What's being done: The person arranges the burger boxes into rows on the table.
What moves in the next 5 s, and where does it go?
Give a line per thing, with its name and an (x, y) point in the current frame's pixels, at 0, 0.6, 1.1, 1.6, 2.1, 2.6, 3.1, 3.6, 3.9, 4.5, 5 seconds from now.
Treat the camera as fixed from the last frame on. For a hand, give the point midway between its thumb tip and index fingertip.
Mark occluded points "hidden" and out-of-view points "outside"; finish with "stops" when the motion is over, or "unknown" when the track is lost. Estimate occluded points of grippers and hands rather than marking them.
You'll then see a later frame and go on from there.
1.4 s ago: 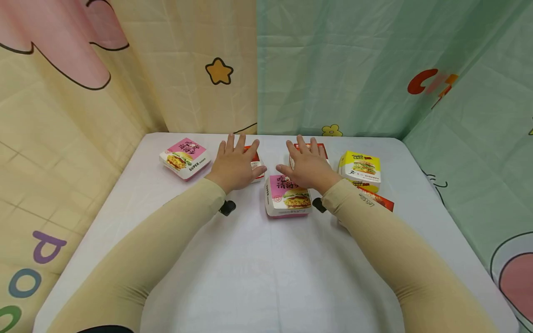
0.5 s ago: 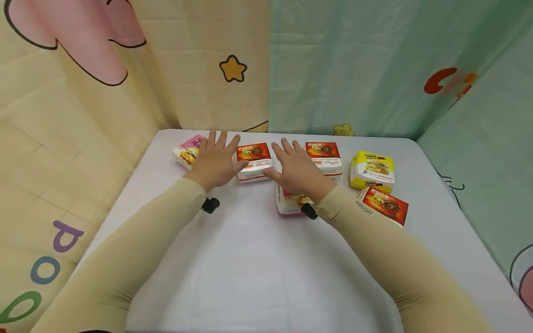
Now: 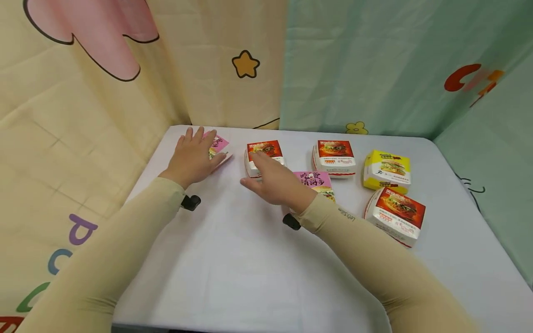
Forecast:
pink burger box: (212, 149) (208, 151) (208, 150) (209, 151) (209, 153) (208, 155) (209, 155) (208, 159) (207, 162) (206, 173) (211, 182)
left hand: (217, 143) (193, 146) (189, 147) (192, 151) (191, 154) (194, 152) (191, 152) (191, 156) (191, 160) (190, 170) (195, 181)
right hand: (243, 168) (220, 170) (207, 164) (209, 164) (210, 164) (211, 161) (212, 161) (214, 164) (215, 165) (216, 174) (221, 183)

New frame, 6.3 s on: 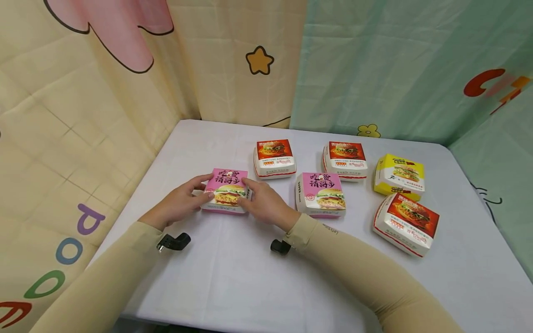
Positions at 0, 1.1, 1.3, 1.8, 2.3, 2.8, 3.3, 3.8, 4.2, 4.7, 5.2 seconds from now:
left hand: (212, 185) (213, 186) (213, 186) (213, 186) (214, 186) (214, 186) (214, 186) (213, 188) (213, 188) (210, 181) (217, 158)
right hand: (237, 189) (237, 191) (237, 191) (237, 191) (237, 191) (237, 192) (237, 192) (237, 194) (237, 194) (240, 190) (255, 169)

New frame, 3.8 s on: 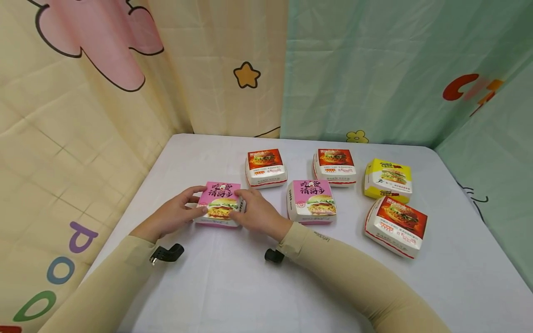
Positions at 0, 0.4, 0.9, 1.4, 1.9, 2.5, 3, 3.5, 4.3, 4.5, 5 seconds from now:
red and white burger box: (266, 168) (266, 168) (266, 168) (266, 168) (266, 168) (266, 168) (266, 168) (266, 169) (266, 168) (263, 168) (253, 167)
left hand: (205, 199) (205, 199) (201, 192) (207, 169) (227, 160) (241, 159) (248, 162) (252, 165) (254, 168) (252, 166) (243, 163)
right hand: (229, 204) (229, 203) (232, 200) (245, 178) (266, 159) (272, 154) (273, 160) (274, 162) (275, 165) (273, 165) (264, 165)

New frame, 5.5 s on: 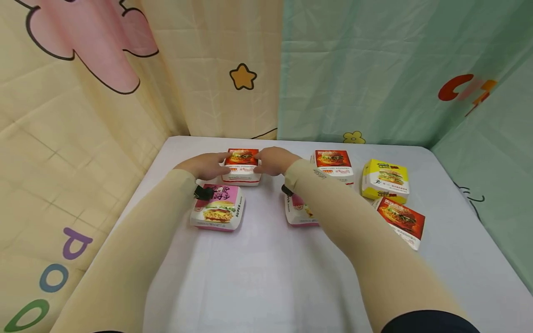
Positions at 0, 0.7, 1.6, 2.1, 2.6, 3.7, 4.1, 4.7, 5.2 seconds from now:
red and white burger box: (242, 166) (232, 167) (229, 167) stops
left hand: (229, 163) (219, 163) (214, 163) (213, 163) stops
right hand: (252, 165) (242, 164) (237, 166) stops

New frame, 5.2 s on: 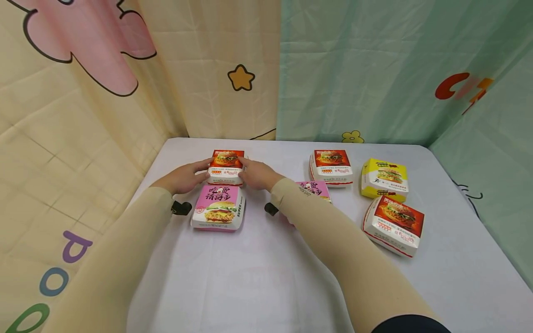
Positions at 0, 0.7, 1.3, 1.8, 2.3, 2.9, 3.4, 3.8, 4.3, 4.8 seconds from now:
right hand: (236, 166) (236, 166) (236, 166) (236, 166) (237, 162) (259, 153) (298, 166) (311, 182) (312, 199) (309, 202)

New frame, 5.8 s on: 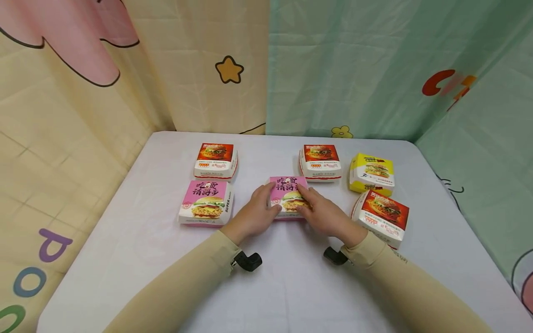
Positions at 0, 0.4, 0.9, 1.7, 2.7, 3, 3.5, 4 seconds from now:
pink burger box: (288, 198) (283, 192) (279, 186) (274, 177) (267, 169) (267, 168) stops
left hand: (276, 193) (269, 188) (264, 182) (256, 174) unknown
right hand: (295, 196) (292, 192) (288, 187) (281, 178) (276, 169) (275, 167) stops

